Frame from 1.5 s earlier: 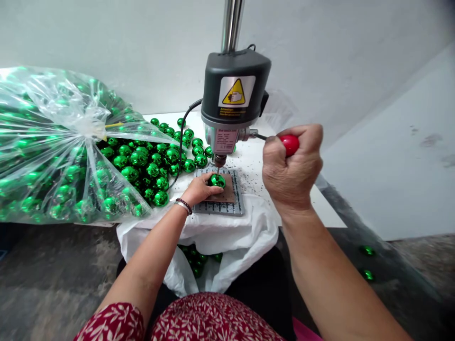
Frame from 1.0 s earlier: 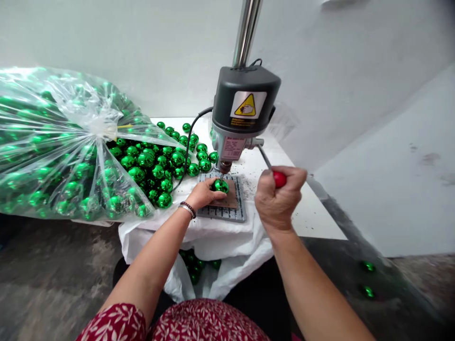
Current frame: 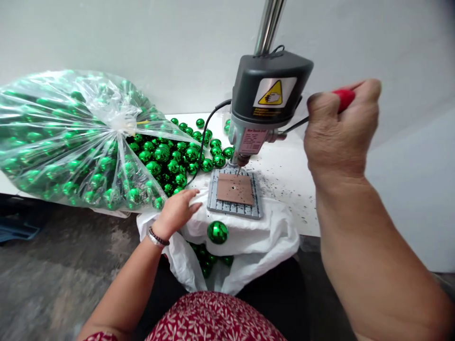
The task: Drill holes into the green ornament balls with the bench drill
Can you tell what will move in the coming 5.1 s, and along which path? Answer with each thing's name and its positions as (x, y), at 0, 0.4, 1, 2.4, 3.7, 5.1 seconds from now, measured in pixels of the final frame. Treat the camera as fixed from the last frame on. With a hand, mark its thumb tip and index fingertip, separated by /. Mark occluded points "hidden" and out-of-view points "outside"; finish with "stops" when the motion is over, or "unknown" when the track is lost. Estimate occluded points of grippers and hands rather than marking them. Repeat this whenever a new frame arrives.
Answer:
drill feed lever with red knob: (341, 99) (342, 99) (339, 100) (336, 126) (309, 170) (341, 101)
shiny green ornament ball: hidden (183, 193) (218, 185) (235, 183) (235, 182) hidden
left hand: (199, 204)/(200, 193) (185, 198)/(185, 187) (223, 187)/(221, 179) (240, 191)/(237, 174) (241, 192)/(237, 175) (195, 183)/(187, 163)
right hand: (319, 98)/(326, 100) (317, 100)/(331, 100) (312, 99)/(330, 99) (313, 120)/(327, 123) (295, 161)/(302, 160) (322, 96)/(328, 101)

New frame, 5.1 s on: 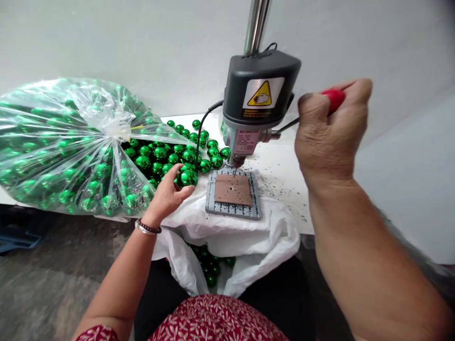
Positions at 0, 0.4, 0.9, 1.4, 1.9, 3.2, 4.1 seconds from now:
drill feed lever with red knob: (331, 100) (331, 101) (331, 99) (331, 99) (330, 103) (316, 153) (329, 100)
shiny green ornament ball: (187, 178) (205, 187) (225, 178) (232, 184) (232, 185) (234, 184) (231, 188)
left hand: (192, 187)/(184, 167) (204, 181)/(201, 179) (232, 183)/(224, 169) (235, 192)/(234, 175) (238, 189)/(233, 175) (239, 191)/(236, 178) (238, 193)/(234, 179)
right hand: (312, 96)/(318, 100) (307, 99)/(321, 99) (305, 97)/(322, 100) (306, 95)/(324, 99) (303, 101)/(319, 103) (300, 145)/(308, 148) (309, 101)/(319, 102)

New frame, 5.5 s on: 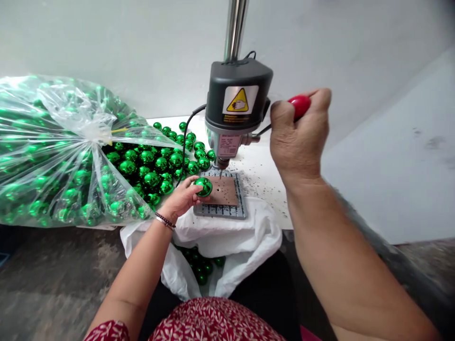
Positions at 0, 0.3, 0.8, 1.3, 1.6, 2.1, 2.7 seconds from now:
drill feed lever with red knob: (298, 106) (297, 106) (297, 108) (296, 107) (297, 107) (298, 108) (293, 144)
shiny green ornament ball: (203, 187) (207, 186) (210, 184) (211, 181) (216, 184) (219, 186) (220, 184)
left hand: (205, 187)/(202, 178) (210, 194)/(208, 177) (213, 188)/(211, 177) (217, 188)/(210, 174) (219, 193)/(218, 176) (226, 192)/(222, 177) (225, 193)/(221, 177)
right hand: (277, 107)/(290, 106) (274, 106)/(292, 106) (275, 105)/(293, 107) (277, 103)/(289, 106) (282, 99)/(288, 107) (277, 104)/(290, 109) (279, 139)/(286, 141)

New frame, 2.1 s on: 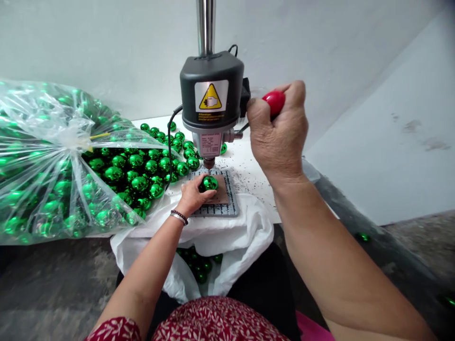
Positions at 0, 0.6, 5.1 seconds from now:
drill feed lever with red knob: (273, 102) (272, 140) (265, 76)
right hand: (252, 99)/(265, 104) (257, 135)/(265, 137) (248, 77)/(255, 91)

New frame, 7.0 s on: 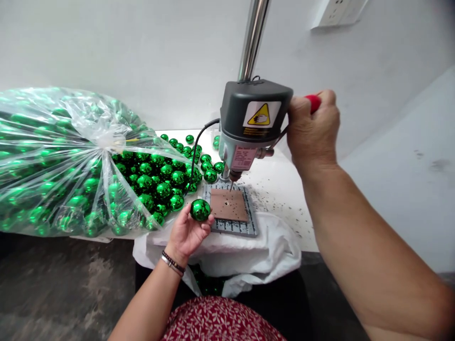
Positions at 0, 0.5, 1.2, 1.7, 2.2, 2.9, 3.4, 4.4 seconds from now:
drill feed lever with red knob: (312, 103) (311, 102) (304, 96) (305, 100) (322, 115) (317, 163) (306, 182) (324, 115)
shiny green ornament ball: (200, 210) (212, 199) (227, 195) (230, 197) (229, 197) (230, 198) (230, 199) (218, 226)
left hand: (192, 200)/(206, 205) (214, 198)/(212, 193) (229, 201)/(222, 186) (234, 206)/(228, 188) (234, 207)/(229, 189) (233, 208)/(229, 191) (234, 208)/(229, 190) (220, 236)/(219, 209)
right hand: (296, 97)/(299, 109) (297, 95)/(304, 108) (299, 93)/(307, 105) (296, 96)/(307, 107) (303, 113)/(312, 122) (300, 159)/(306, 161) (292, 172)/(296, 173) (306, 113)/(305, 119)

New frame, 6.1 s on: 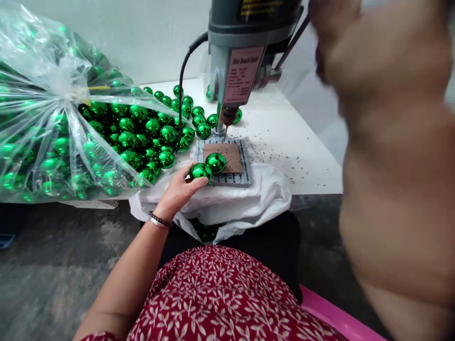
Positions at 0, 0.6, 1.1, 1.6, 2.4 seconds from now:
shiny green ornament ball: (200, 173) (209, 168) (197, 166) (188, 154) (182, 166)
shiny green ornament ball: (215, 163) (215, 163) (215, 163) (215, 163) (222, 146)
white woven sack: (217, 207) (226, 209) stops
left hand: (208, 177)/(205, 166) (217, 172)/(213, 162) (202, 165)/(200, 160) (192, 149)/(188, 141) (225, 151)/(213, 143)

